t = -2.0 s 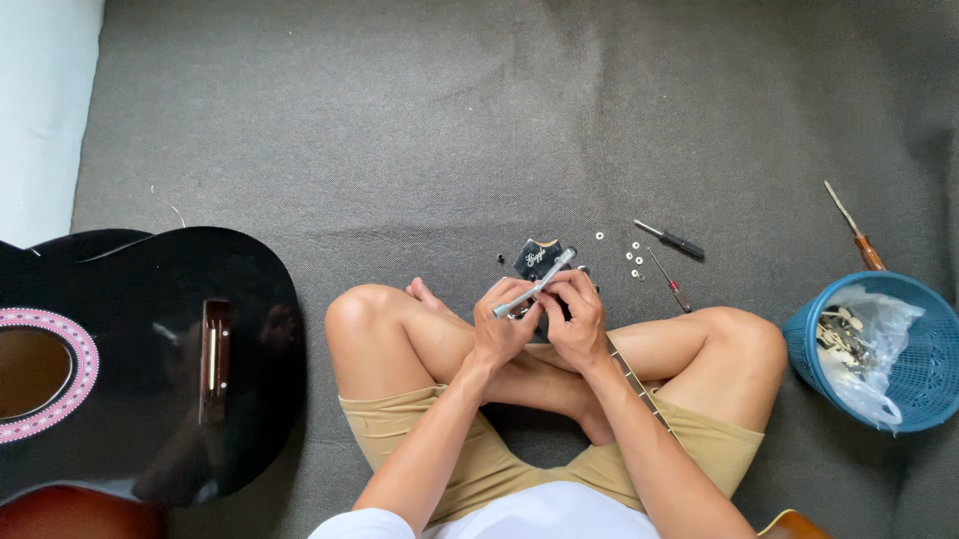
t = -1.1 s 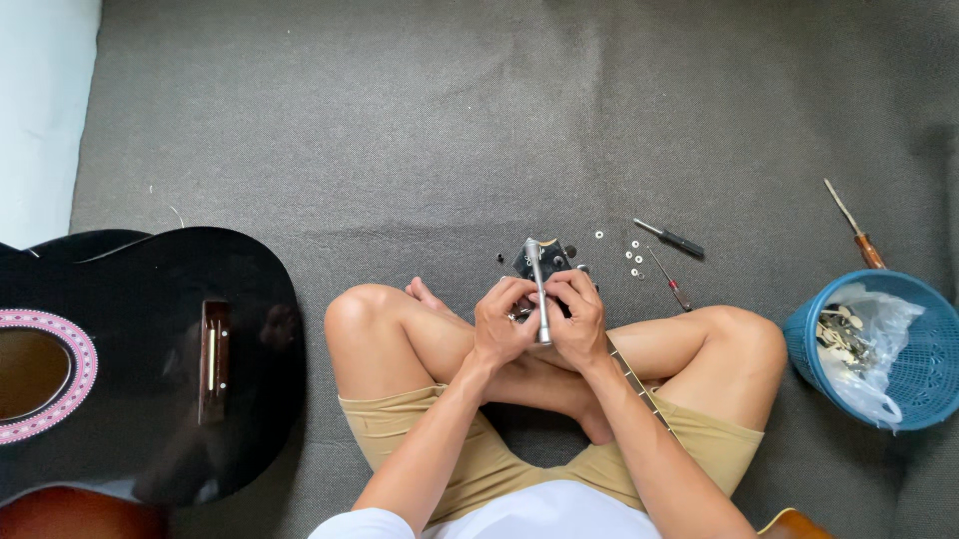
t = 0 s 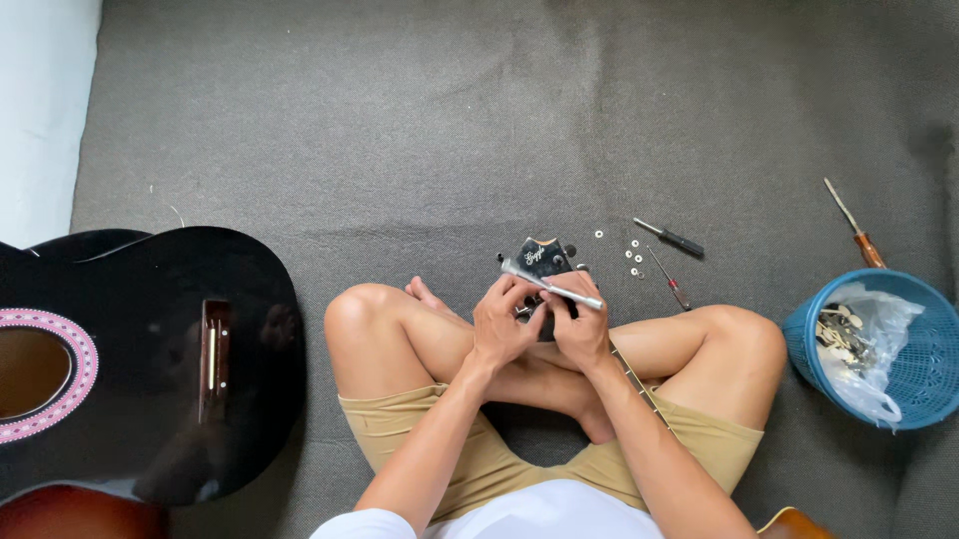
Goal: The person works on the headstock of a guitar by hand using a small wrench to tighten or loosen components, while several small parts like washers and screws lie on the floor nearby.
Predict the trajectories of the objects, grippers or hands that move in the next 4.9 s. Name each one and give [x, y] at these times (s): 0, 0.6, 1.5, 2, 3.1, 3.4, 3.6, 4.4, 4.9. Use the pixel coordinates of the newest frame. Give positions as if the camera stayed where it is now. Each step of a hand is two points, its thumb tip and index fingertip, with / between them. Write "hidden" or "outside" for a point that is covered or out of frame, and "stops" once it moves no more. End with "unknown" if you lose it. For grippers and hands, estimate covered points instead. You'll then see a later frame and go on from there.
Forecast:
silver Y-shaped socket wrench: [550, 287] [599, 277] [594, 276] [591, 278] stops
small black tuner nut: hidden [549, 295] [482, 246] hidden hidden hidden hidden [482, 251] [482, 251]
left hand: [544, 303]/[540, 293] [547, 294]/[540, 287] [482, 241]/[476, 231] [478, 285]/[479, 277] [478, 287]/[479, 287] [476, 285]/[478, 285] [478, 288]/[478, 284] [483, 254]/[484, 251] [485, 227]/[486, 219]
right hand: [542, 289]/[540, 290] [587, 278]/[586, 277] [579, 277]/[582, 273] [580, 280]/[583, 275] [576, 283]/[579, 277] stops

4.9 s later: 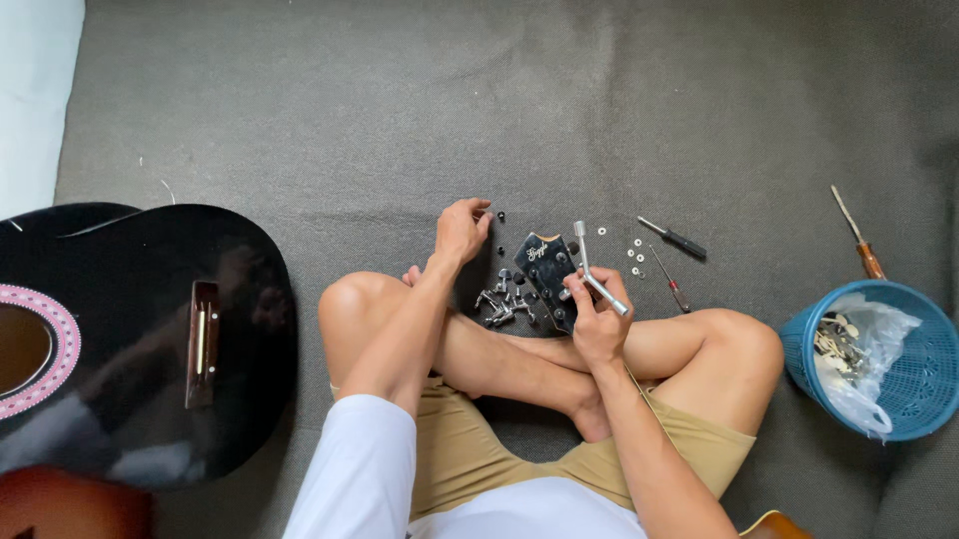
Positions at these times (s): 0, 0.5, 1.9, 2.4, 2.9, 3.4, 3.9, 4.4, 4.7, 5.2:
silver Y-shaped socket wrench: [589, 277] [585, 271] [580, 299] [547, 306] [558, 304] [563, 307] [566, 299] [563, 306] stops
left hand: [487, 213]/[488, 205] [503, 225]/[500, 224] [499, 271]/[499, 257] [491, 270]/[517, 267] [561, 300]/[553, 300] [568, 306]/[518, 292] [573, 294]/[556, 297] stops
right hand: [575, 275]/[581, 270] [572, 274]/[578, 269] [568, 301]/[572, 298] [547, 312]/[544, 311] [548, 329]/[552, 308] [577, 311]/[573, 309] [576, 305]/[569, 304] [579, 319]/[578, 308] [585, 314]/[575, 311] [583, 314]/[571, 311]

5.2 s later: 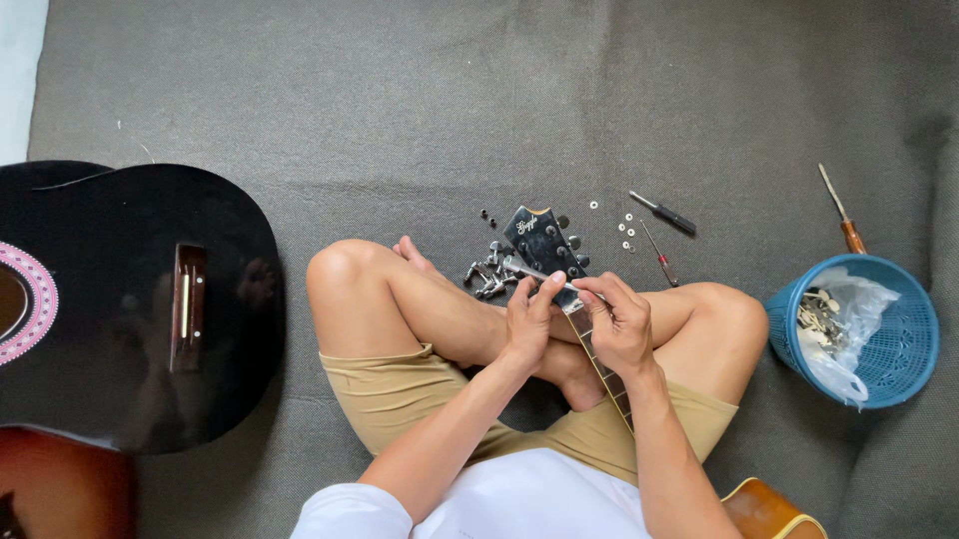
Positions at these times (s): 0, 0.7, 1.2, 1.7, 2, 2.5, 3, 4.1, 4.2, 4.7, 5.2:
left hand: [566, 275]/[556, 277] [561, 275]/[552, 275] [559, 276]/[551, 274] [559, 278]/[548, 278] [557, 279]/[547, 280] [557, 265]/[556, 287] [562, 271]/[555, 287] [542, 283]/[529, 282] [554, 295]/[525, 286] [557, 292]/[559, 281] [555, 290]/[556, 284]
right hand: [582, 287]/[570, 284] [622, 262]/[608, 300] [588, 268]/[608, 302] [581, 267]/[607, 302] [580, 269]/[609, 303] [574, 271]/[607, 304] [577, 270]/[609, 303] [563, 233]/[598, 254] [563, 227]/[598, 251] [559, 218]/[592, 250] [562, 285]/[565, 278]

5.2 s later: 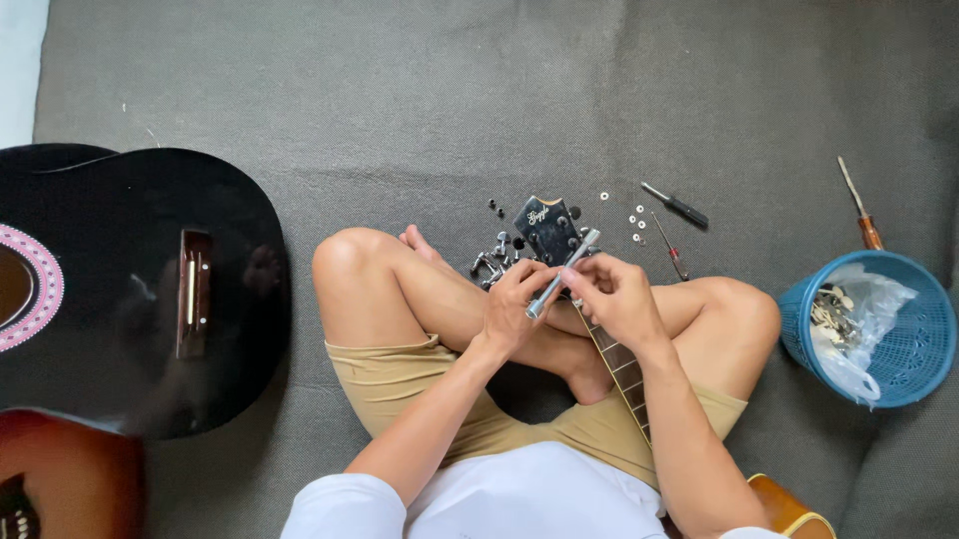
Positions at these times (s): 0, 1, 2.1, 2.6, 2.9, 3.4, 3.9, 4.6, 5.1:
left hand: [561, 281]/[562, 275] [553, 287]/[540, 268] [566, 280]/[563, 266] [561, 284]/[562, 269] [556, 286]/[558, 276] [554, 287]/[546, 288] [567, 280]/[567, 275] [562, 286]/[548, 289] [560, 290]/[565, 277]
right hand: [569, 276]/[571, 269] [564, 262]/[574, 283] [558, 260]/[562, 285] [556, 279]/[569, 276] [547, 309]/[562, 290] [555, 287]/[566, 284] [630, 237]/[597, 225] [557, 284]/[565, 278] [565, 285]/[564, 286]

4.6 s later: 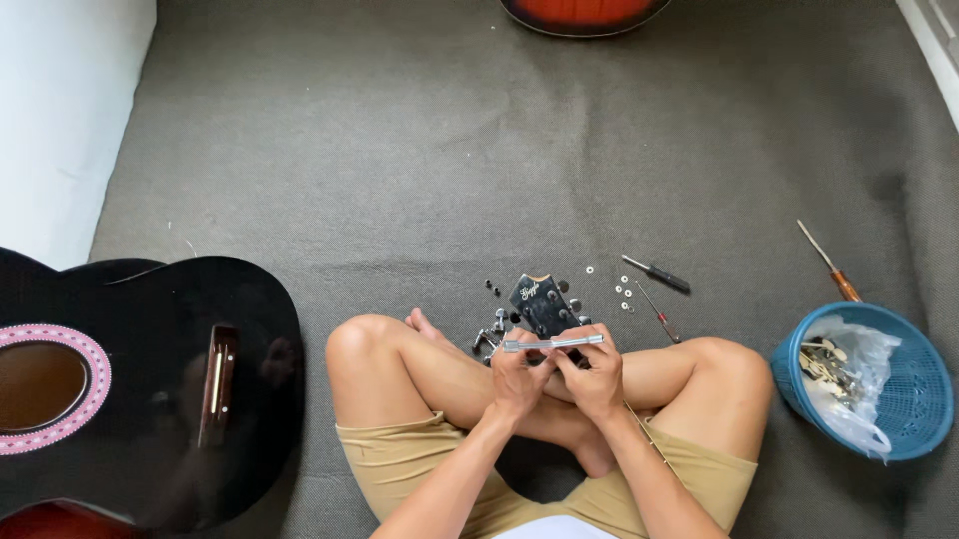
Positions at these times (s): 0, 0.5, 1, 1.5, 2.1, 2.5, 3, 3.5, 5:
left hand: [553, 349]/[541, 353] [551, 352]/[554, 340] [548, 353]/[554, 338] [551, 349]/[550, 354] stops

